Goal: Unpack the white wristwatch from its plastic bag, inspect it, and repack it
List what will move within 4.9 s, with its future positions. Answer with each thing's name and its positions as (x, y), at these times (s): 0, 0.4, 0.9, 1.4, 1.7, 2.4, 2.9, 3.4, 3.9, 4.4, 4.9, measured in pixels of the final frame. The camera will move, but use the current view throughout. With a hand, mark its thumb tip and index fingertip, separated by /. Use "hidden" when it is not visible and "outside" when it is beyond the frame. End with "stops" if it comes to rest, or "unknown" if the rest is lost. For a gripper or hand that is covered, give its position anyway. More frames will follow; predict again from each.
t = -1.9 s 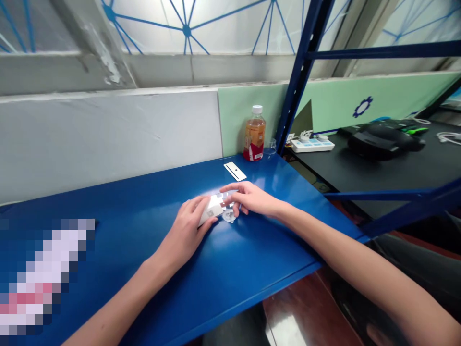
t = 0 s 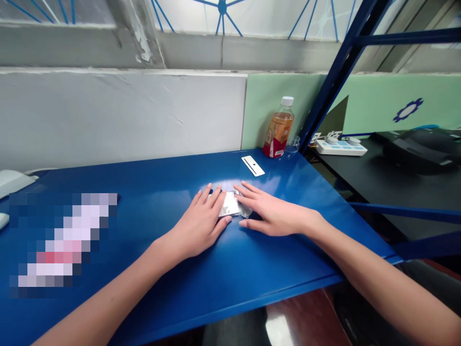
white wristwatch: hidden hidden hidden (237, 199) (241, 188) (237, 208) stops
clear plastic bag with white card and round sticker: (230, 204) (229, 204) (230, 203) (235, 202) (239, 193) (238, 215) stops
left hand: (231, 218)/(227, 193) (231, 218)/(228, 193) (230, 215)/(229, 195) (230, 213)/(234, 189) (215, 198)/(220, 176) (231, 214)/(234, 206) (217, 206)/(219, 207) (216, 215)/(221, 215) (227, 231)/(222, 183) (228, 236)/(224, 191) (228, 235)/(224, 190)
right hand: (242, 227)/(232, 200) (243, 251)/(232, 199) (243, 202)/(233, 187) (249, 194)/(242, 193) (255, 177)/(250, 178) (242, 192)/(237, 193) (245, 224)/(235, 190) (246, 216)/(233, 189) (249, 233)/(236, 187) (251, 236)/(238, 186) unknown

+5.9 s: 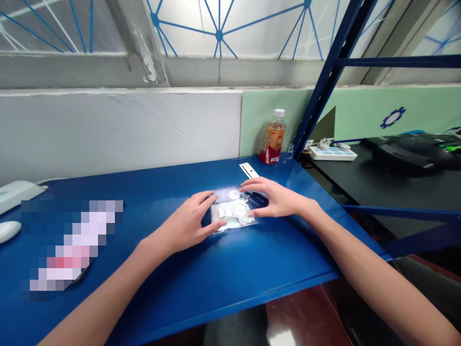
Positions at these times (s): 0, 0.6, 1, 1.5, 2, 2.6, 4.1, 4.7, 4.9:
white wristwatch: (236, 211) (231, 206) (231, 205) (231, 205) (231, 205) (230, 199) hidden hidden hidden
clear plastic bag with white card and round sticker: (233, 213) (228, 208) (228, 208) (228, 208) (228, 208) (229, 200) (232, 213) stops
left hand: (223, 222)/(219, 199) (223, 226)/(215, 197) (222, 227)/(215, 197) (222, 225)/(215, 195) (225, 227)/(223, 196) (220, 211)/(229, 197) (227, 226)/(223, 199) (224, 231)/(220, 200) (225, 229)/(220, 198)
right hand: (251, 219)/(239, 194) (247, 221)/(237, 190) (247, 222)/(238, 193) (249, 220)/(240, 191) (249, 219)/(240, 190) (244, 205)/(232, 201) (245, 230)/(233, 199) (245, 226)/(233, 199) (244, 226)/(234, 197)

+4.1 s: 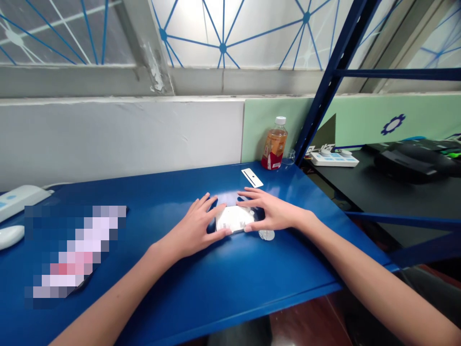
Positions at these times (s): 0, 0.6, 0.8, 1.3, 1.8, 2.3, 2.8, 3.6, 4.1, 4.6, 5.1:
right hand: (248, 236)/(236, 204) (248, 232)/(236, 205) (247, 232)/(237, 202) (245, 231)/(236, 204) (245, 232)/(236, 204) (240, 225)/(234, 206) (247, 212)/(230, 207) (248, 213)/(232, 203) (257, 205)/(240, 207) (251, 217)/(240, 210) (251, 212)/(243, 205)

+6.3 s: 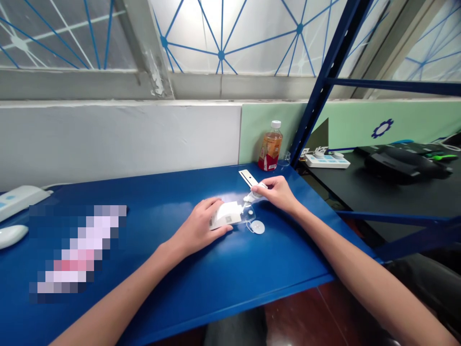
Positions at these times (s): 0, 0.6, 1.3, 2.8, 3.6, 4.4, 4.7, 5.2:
white wristwatch: hidden (250, 182) (244, 179) (236, 193) (244, 181) (236, 192) stops
clear plastic bag with white card and round sticker: (228, 214) (228, 218) (215, 212) stops
left hand: (230, 227)/(226, 204) (234, 234)/(227, 202) (246, 200)/(246, 204) (240, 204)/(256, 215) (241, 202)/(256, 217) (245, 201)/(251, 209) (246, 202)/(250, 209) (250, 209)/(255, 212)

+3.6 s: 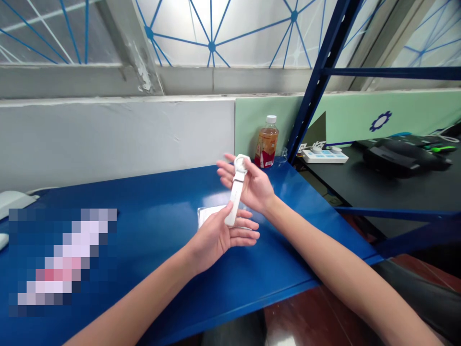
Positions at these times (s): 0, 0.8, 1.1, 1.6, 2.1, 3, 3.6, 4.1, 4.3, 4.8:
white wristwatch: (238, 180) (229, 192) (228, 191) (231, 192) (232, 192) (231, 195) (231, 193) (227, 191) (209, 179) (230, 200)
clear plastic bag with white card and round sticker: (209, 215) (209, 215) (209, 215) (209, 215) (209, 215) (209, 215) (209, 215) (209, 215) (209, 215) (225, 221)
left hand: (235, 202)/(251, 217) (239, 201)/(246, 209) (239, 202)/(245, 209) (244, 209)/(250, 212) (243, 205)/(248, 213) (237, 208)/(249, 211) (235, 207)/(246, 212) (232, 201)/(239, 204) (218, 193)/(220, 189) (220, 208)/(229, 191)
right hand: (243, 160)/(226, 156) (222, 177)/(206, 186) (223, 177)/(207, 178) (227, 183)/(210, 183) (238, 165)/(212, 168) (238, 161)/(210, 179) (244, 156)/(212, 174) (244, 154)/(218, 167) (243, 159)/(230, 164) (235, 198)/(230, 196)

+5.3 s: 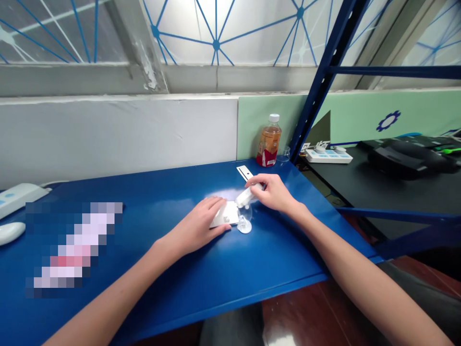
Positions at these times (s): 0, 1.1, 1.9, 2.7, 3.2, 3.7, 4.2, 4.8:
white wristwatch: (245, 197) (232, 204) (232, 206) hidden hidden hidden hidden (224, 199)
clear plastic bag with white card and round sticker: (227, 214) (224, 208) (227, 209) (222, 209) (222, 210) (222, 210) (226, 210) (221, 203)
left hand: (230, 226)/(231, 203) (225, 217)/(225, 200) (225, 219)/(225, 201) (225, 220)/(224, 201) (224, 219)/(224, 200) (224, 219)/(223, 201) (226, 221)/(225, 201) (211, 207)/(220, 187)
right hand: (254, 189)/(246, 191) (241, 206)/(234, 198) (243, 203)/(239, 196) (236, 214)/(228, 201) (234, 219)/(224, 202) (231, 229)/(223, 206) (245, 202)/(229, 199) (235, 195)/(234, 193)

